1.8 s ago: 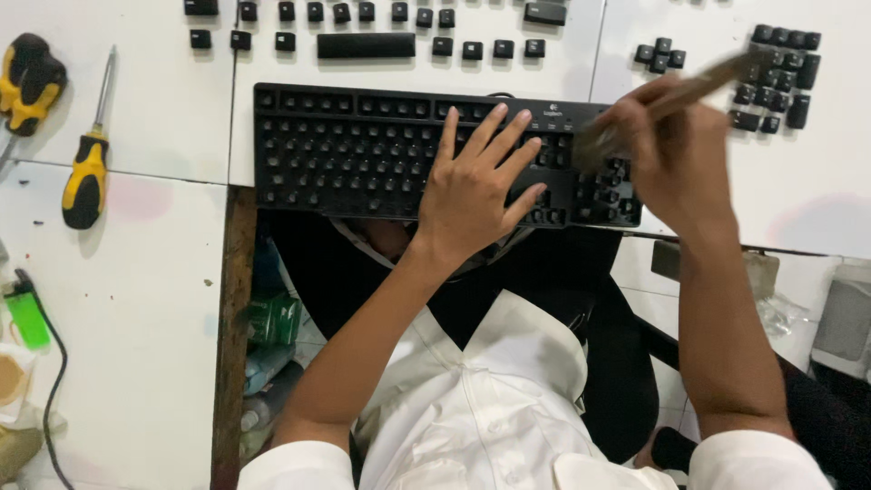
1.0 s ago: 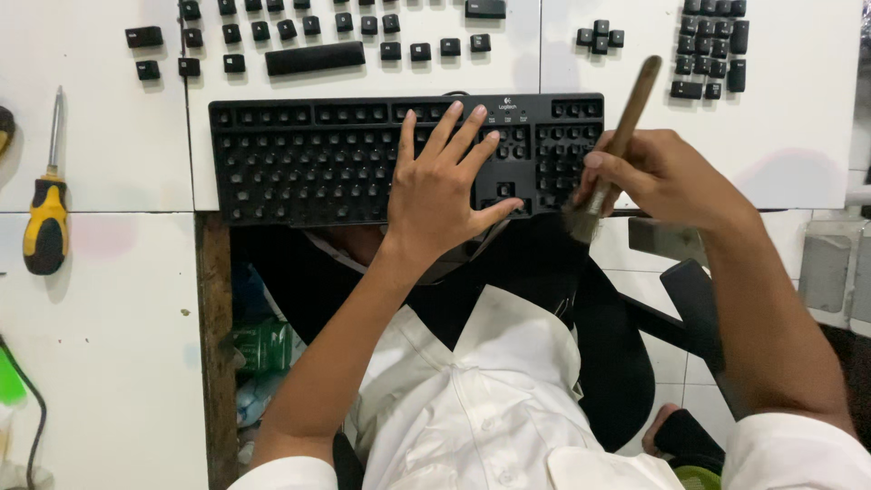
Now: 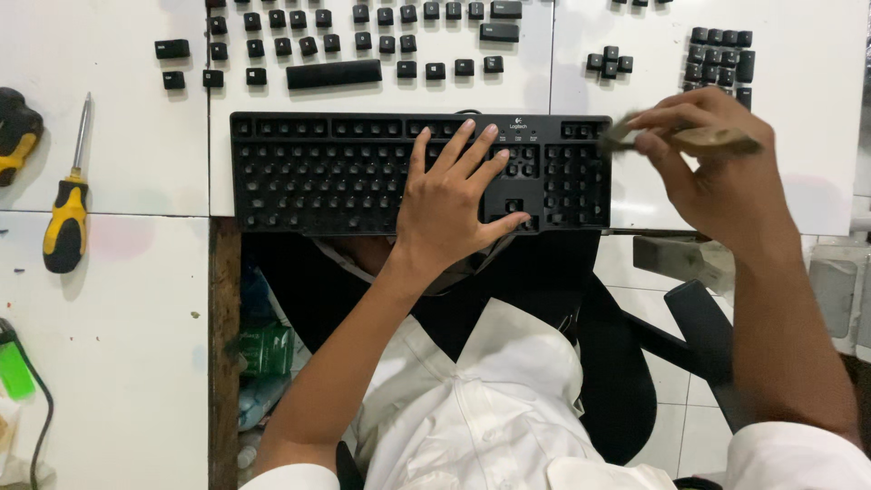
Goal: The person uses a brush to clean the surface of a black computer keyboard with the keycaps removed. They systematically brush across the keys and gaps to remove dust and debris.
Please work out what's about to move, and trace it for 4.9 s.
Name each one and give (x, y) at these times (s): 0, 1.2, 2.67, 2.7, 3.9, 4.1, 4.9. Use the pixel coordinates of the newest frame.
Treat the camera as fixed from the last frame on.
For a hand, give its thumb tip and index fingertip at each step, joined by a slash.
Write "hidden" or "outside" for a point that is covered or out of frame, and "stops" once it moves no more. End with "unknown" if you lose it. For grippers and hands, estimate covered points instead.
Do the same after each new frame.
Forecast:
wooden-handled paintbrush: (674, 139) (630, 147) (624, 137) (633, 123) (643, 120) (633, 142) (602, 131)
right hand: (637, 137)/(638, 123) (598, 118)/(597, 122) (602, 138)/(592, 150) (601, 143)/(589, 152) (612, 140)/(599, 145) (593, 171)/(591, 188) (595, 107)/(612, 132)

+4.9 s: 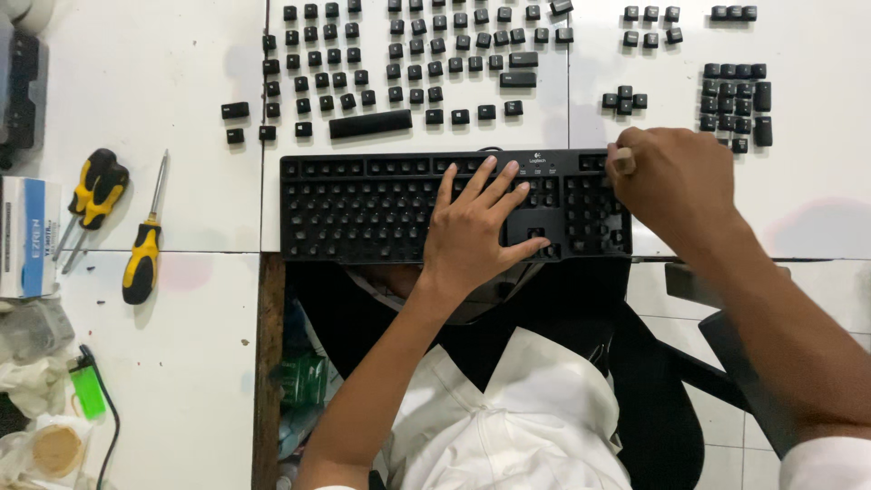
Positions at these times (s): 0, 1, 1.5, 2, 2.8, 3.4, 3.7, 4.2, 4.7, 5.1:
wooden-handled paintbrush: (622, 166) (594, 234) (585, 202) (612, 190) (655, 181) (646, 192) (686, 220) (673, 195) (653, 202) (661, 152)
left hand: (547, 242)/(527, 189) (541, 240)/(525, 188) (541, 243)/(517, 159) (550, 245)/(517, 164) (550, 256)/(522, 172) (550, 254)/(525, 177) stops
right hand: (614, 144)/(632, 166) (550, 230)/(557, 230) (535, 187)/(529, 201) (559, 189)/(549, 209) (599, 174)/(589, 184) (598, 205)/(586, 220) (637, 231)/(625, 252) (635, 212)/(620, 223) (613, 220)/(607, 237) (621, 169)/(613, 187)

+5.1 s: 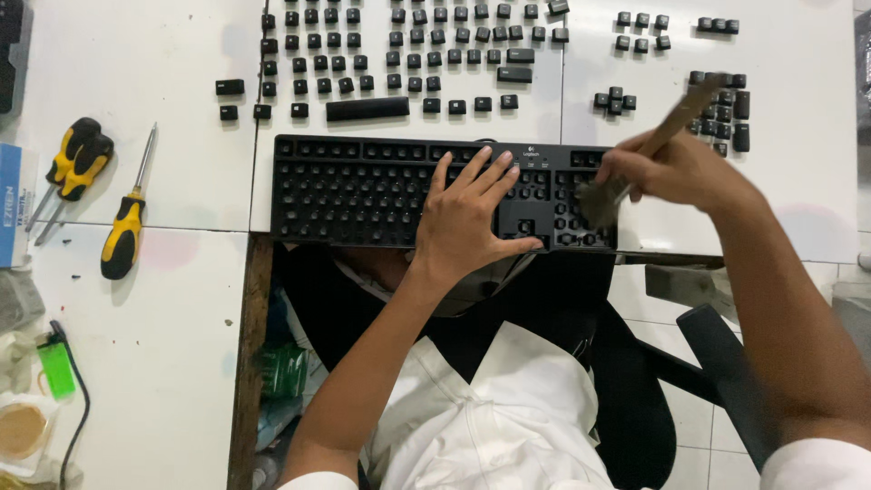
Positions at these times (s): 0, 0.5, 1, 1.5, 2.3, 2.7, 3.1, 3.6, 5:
wooden-handled paintbrush: (649, 148) (643, 138) (626, 115) (631, 174) (613, 198) (579, 216) (647, 169) (607, 142) (571, 195)
left hand: (542, 243)/(517, 171) (543, 244)/(517, 158) (530, 251)/(510, 150) (512, 265)/(506, 151) (511, 265)/(508, 153) (508, 264)/(508, 153) (509, 268)/(510, 154) (511, 264)/(509, 151) (522, 253)/(511, 162)
right hand: (611, 163)/(602, 181) (595, 136)/(582, 158) (568, 118)/(561, 139) (572, 169)/(561, 194) (551, 208)/(548, 230) (539, 224)/(541, 248) (589, 159)/(575, 181) (561, 137)/(548, 163) (544, 176)/(538, 147)

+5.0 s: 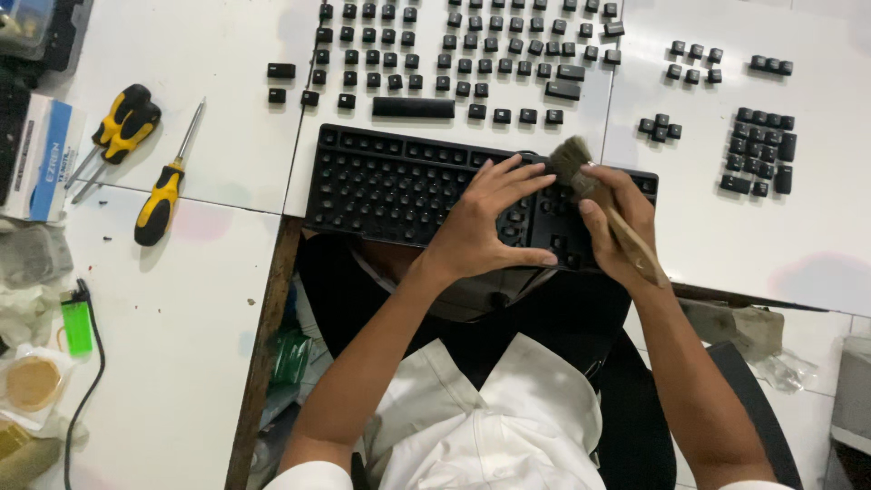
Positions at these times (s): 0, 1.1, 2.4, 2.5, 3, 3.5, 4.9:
wooden-handled paintbrush: (612, 216) (631, 218) (635, 220) (634, 214) (559, 170) (524, 194) (533, 198)
left hand: (556, 268)/(556, 176) (324, 161)/(328, 156) (431, 270)/(441, 218) (429, 267)/(440, 219) (436, 263)/(440, 221) (436, 263)/(440, 220) (347, 0)/outside
right hand: (587, 195)/(584, 165) (610, 197)/(603, 180) (607, 199)/(607, 188) (605, 191)/(607, 181) (520, 155)/(515, 165) (481, 179)/(469, 181) (499, 180)/(483, 175)

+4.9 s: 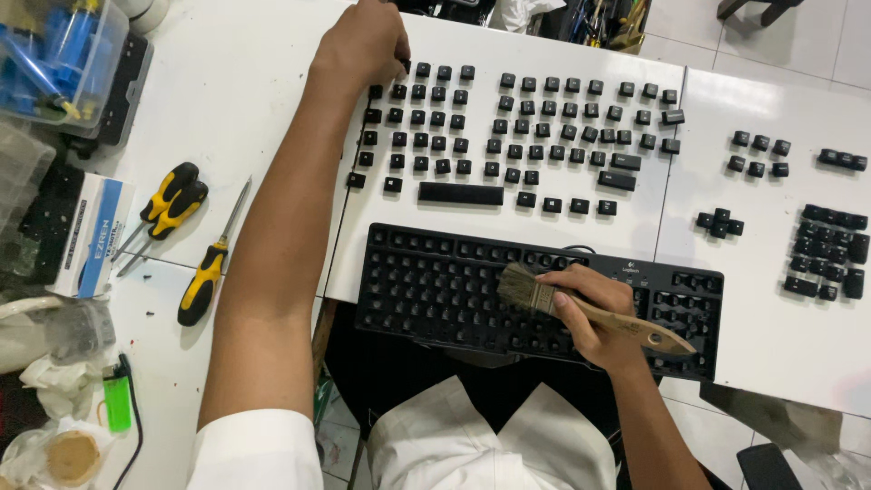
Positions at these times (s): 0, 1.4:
left hand: (397, 76)/(401, 64) (397, 250)/(400, 235)
right hand: (558, 291)/(538, 280) (568, 281)/(568, 277)

